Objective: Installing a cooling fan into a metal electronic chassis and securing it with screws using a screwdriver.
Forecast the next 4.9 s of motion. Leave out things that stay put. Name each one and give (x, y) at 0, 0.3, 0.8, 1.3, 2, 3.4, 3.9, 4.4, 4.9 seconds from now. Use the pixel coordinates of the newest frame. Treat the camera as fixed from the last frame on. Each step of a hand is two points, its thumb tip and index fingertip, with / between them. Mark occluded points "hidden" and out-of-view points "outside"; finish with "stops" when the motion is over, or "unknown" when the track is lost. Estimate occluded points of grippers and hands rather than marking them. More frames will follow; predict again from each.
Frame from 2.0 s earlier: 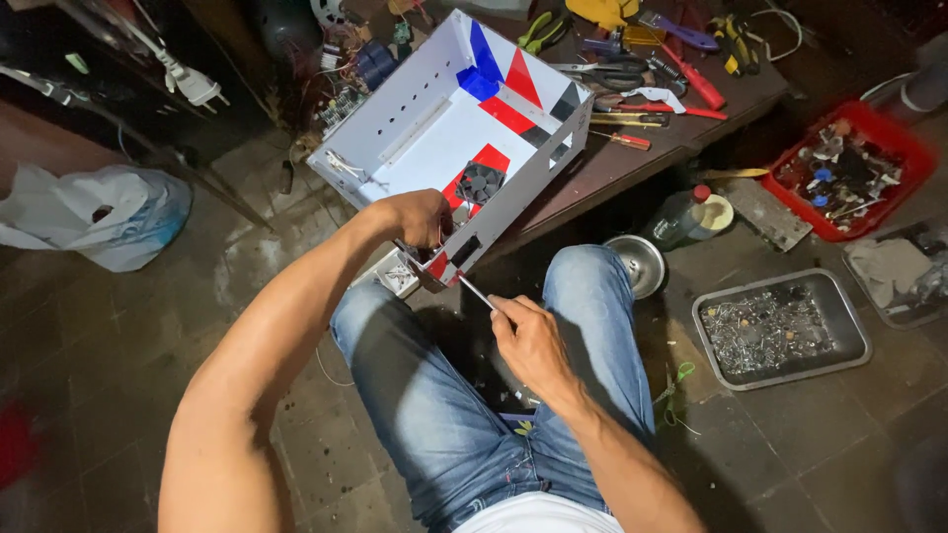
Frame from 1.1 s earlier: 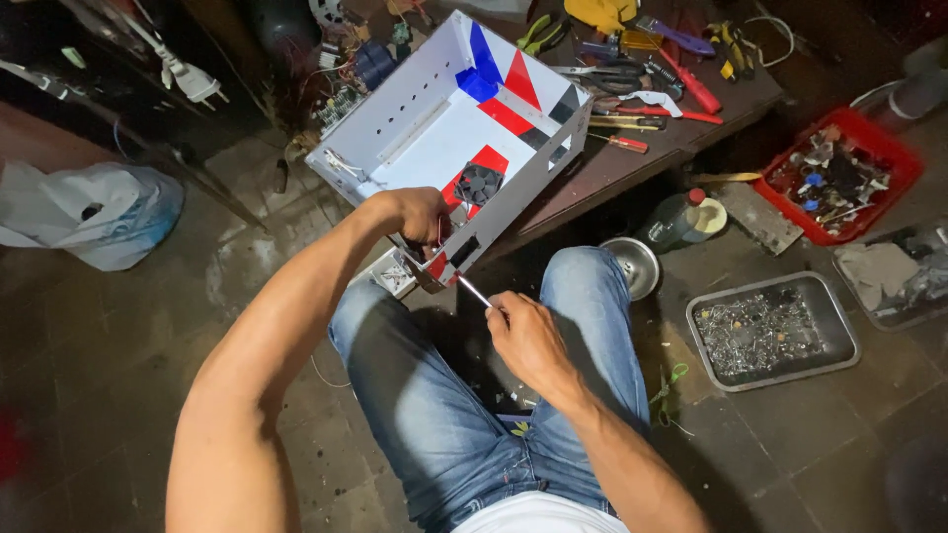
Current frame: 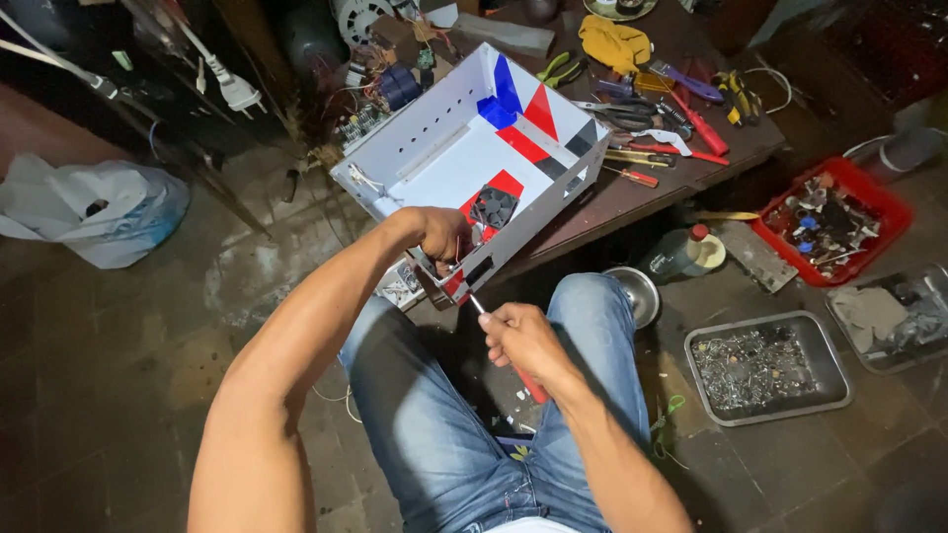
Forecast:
right hand: (480, 318)/(485, 329) (477, 320)/(485, 325) (480, 312)/(480, 327) (477, 316)/(485, 322) (479, 315)/(486, 323) (482, 306)/(486, 322) (485, 303)/(484, 321) (479, 305)/(488, 316) (477, 302)/(490, 308)

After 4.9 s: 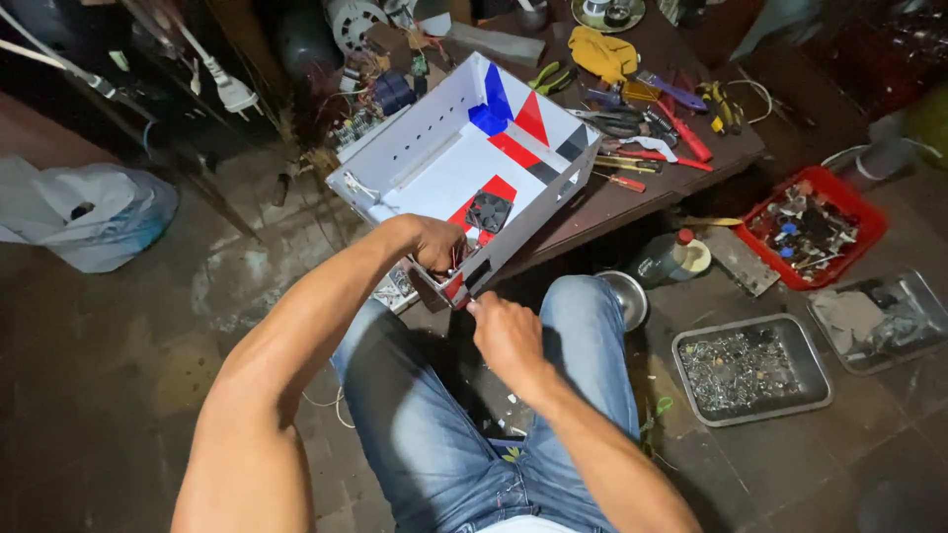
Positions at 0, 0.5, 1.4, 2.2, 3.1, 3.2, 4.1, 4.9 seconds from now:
long red-handled screwdriver: (507, 342) (507, 348) (516, 335) (545, 444) (521, 335) stops
right hand: (470, 306)/(483, 312) (471, 299)/(475, 317) (472, 300)/(483, 309) (527, 412)/(525, 416) (499, 323)/(498, 318) (498, 324)/(500, 317) (488, 314)/(497, 327) (476, 306)/(496, 307)

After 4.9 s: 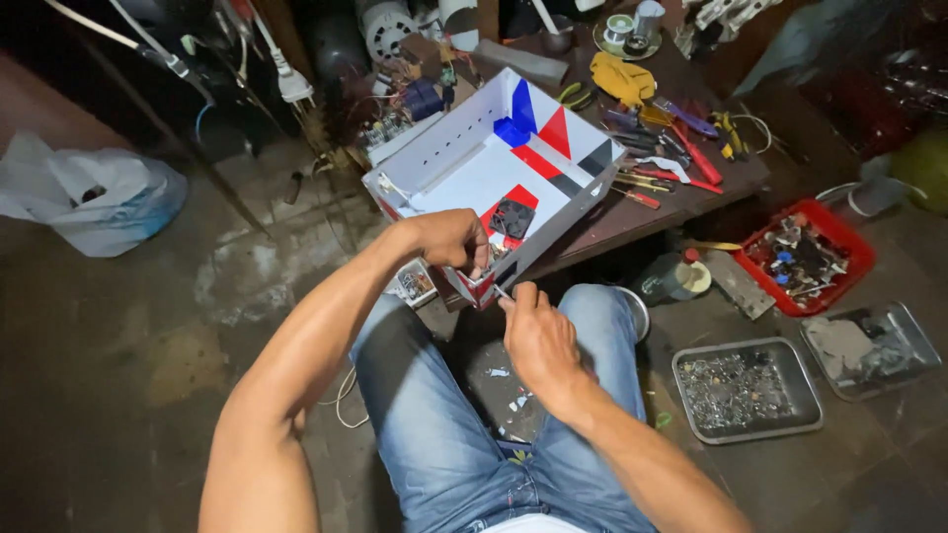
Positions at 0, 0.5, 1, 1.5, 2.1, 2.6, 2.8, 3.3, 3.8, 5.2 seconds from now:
long red-handled screwdriver: (539, 329) (538, 339) (541, 346) (540, 344) (559, 447) (571, 315) (569, 318) (573, 315) (572, 315) (567, 304)
left hand: (476, 280)/(481, 270) (475, 280)/(478, 274) (477, 282)/(480, 275) (477, 281)/(479, 275) (534, 256)/(516, 261) (514, 255)/(508, 261) (511, 256)/(511, 261) (511, 255)/(516, 257) (513, 256)/(517, 255) (506, 259)/(504, 257)
right hand: (501, 302)/(519, 305) (497, 293)/(502, 311) (502, 296)/(503, 311) (500, 293)/(500, 308) (544, 456)/(544, 424) (563, 322)/(556, 298) (559, 319)/(553, 296) (565, 318)/(557, 295) (565, 316)/(559, 294) (543, 290)/(551, 291)

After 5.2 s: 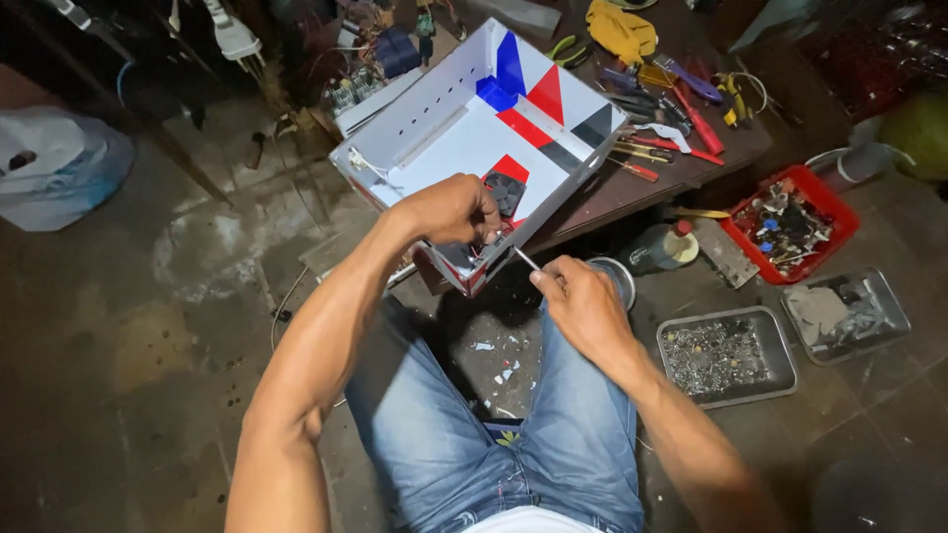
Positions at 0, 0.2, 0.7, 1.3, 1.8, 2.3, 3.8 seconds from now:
long red-handled screwdriver: (563, 292) (560, 289) (552, 294) (554, 294) (563, 335) (554, 409) (563, 312)
left hand: (495, 241)/(494, 239) (495, 238)/(491, 239) (486, 234)/(491, 236) (482, 236)/(498, 235) (492, 239)/(496, 237) (474, 223)/(492, 238) (485, 241)/(490, 240)
right hand: (537, 277)/(545, 277) (539, 270)/(546, 287) (532, 269)/(540, 287) (523, 262)/(531, 274) (531, 297)/(532, 316) (545, 419)/(544, 387) (550, 303)/(544, 290)

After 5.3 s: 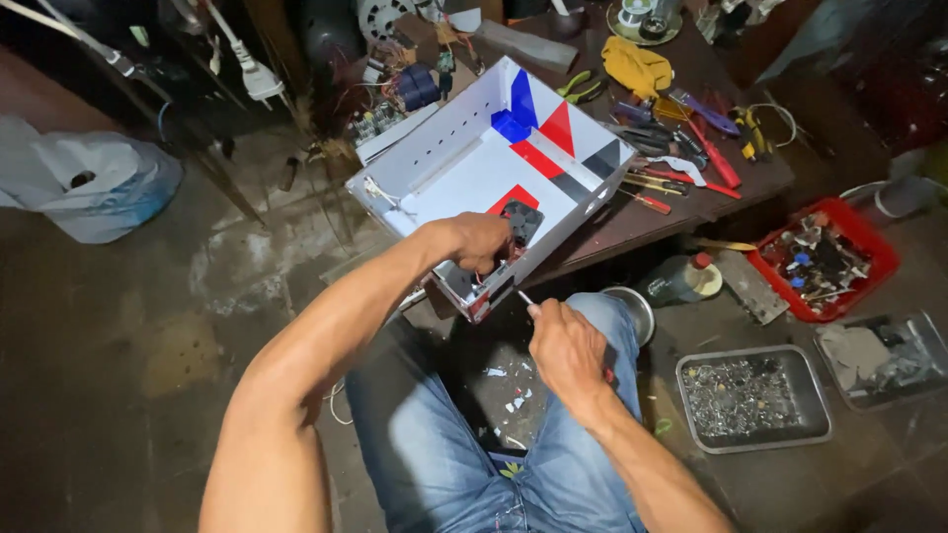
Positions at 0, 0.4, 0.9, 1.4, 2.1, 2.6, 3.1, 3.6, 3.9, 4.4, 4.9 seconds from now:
long red-handled screwdriver: (566, 338) (553, 350) (557, 342) (560, 339) (570, 342) (679, 485) hidden hidden hidden hidden hidden
small black cooling fan: (521, 222) (519, 222) (516, 225) (517, 220) (520, 220) (517, 220) (517, 220) (517, 220) (517, 220) (516, 221) (569, 146)
small circuit board with wires: hidden hidden hidden hidden hidden hidden (476, 275) (476, 275) (476, 275) (476, 275) (489, 198)
left hand: (479, 280)/(483, 271) (476, 279)/(468, 261) (472, 278)/(482, 272) (476, 272)/(489, 269) (485, 271)/(496, 271) (502, 250)/(501, 259) (344, 215)/(345, 203) (347, 238)/(348, 229) (342, 240)/(352, 233) (348, 224)/(357, 221) (359, 222)/(366, 220)
right hand: (530, 308)/(545, 325) (516, 305)/(522, 317) (519, 298)/(523, 315) (520, 294)/(523, 312) (524, 293)/(526, 315) (666, 424)/(655, 449) (668, 360)/(665, 390) (696, 313)/(695, 329) (657, 207)/(657, 198) (511, 230)/(501, 207) (540, 156)/(545, 100)

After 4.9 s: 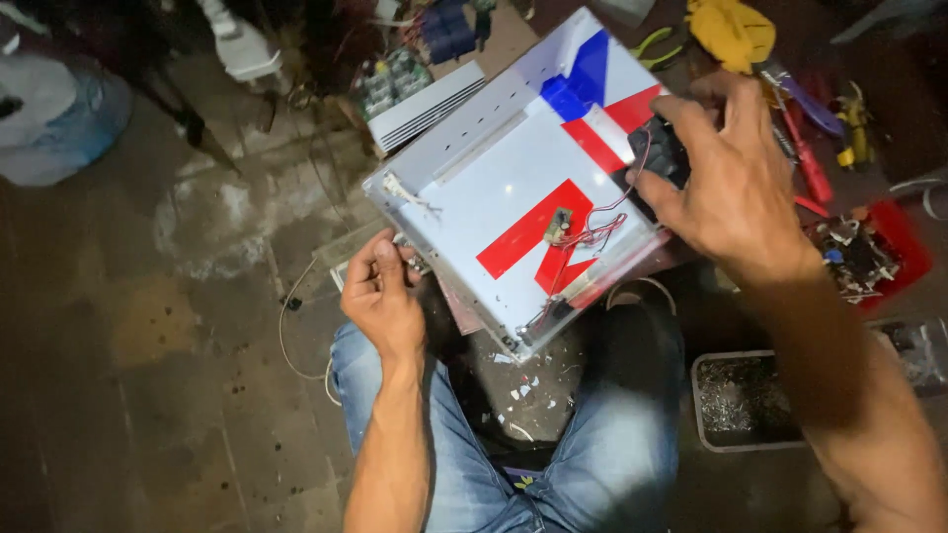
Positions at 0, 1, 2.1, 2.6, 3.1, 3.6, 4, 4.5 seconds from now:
small black cooling fan: (659, 152) (697, 145) (726, 164) (684, 188) (621, 212) (634, 258) (668, 295) (668, 295)
small circuit board with wires: (558, 225) (588, 238) (582, 247) (564, 249) (564, 234) (575, 238) (590, 247) (621, 255)
left hand: (384, 245)/(390, 235) (623, 290)/(596, 220) (583, 248)/(589, 227) (555, 244)/(568, 205) (545, 227)/(572, 202) (561, 232)/(569, 197) (580, 250)/(588, 199) (611, 270)/(619, 202)
right hand: (636, 179)/(660, 103) (666, 193)/(742, 110) (690, 189)/(773, 115) (660, 217)/(693, 159) (610, 233)/(619, 197) (658, 255)/(649, 208) (669, 263)/(672, 240) (738, 276)/(738, 247)

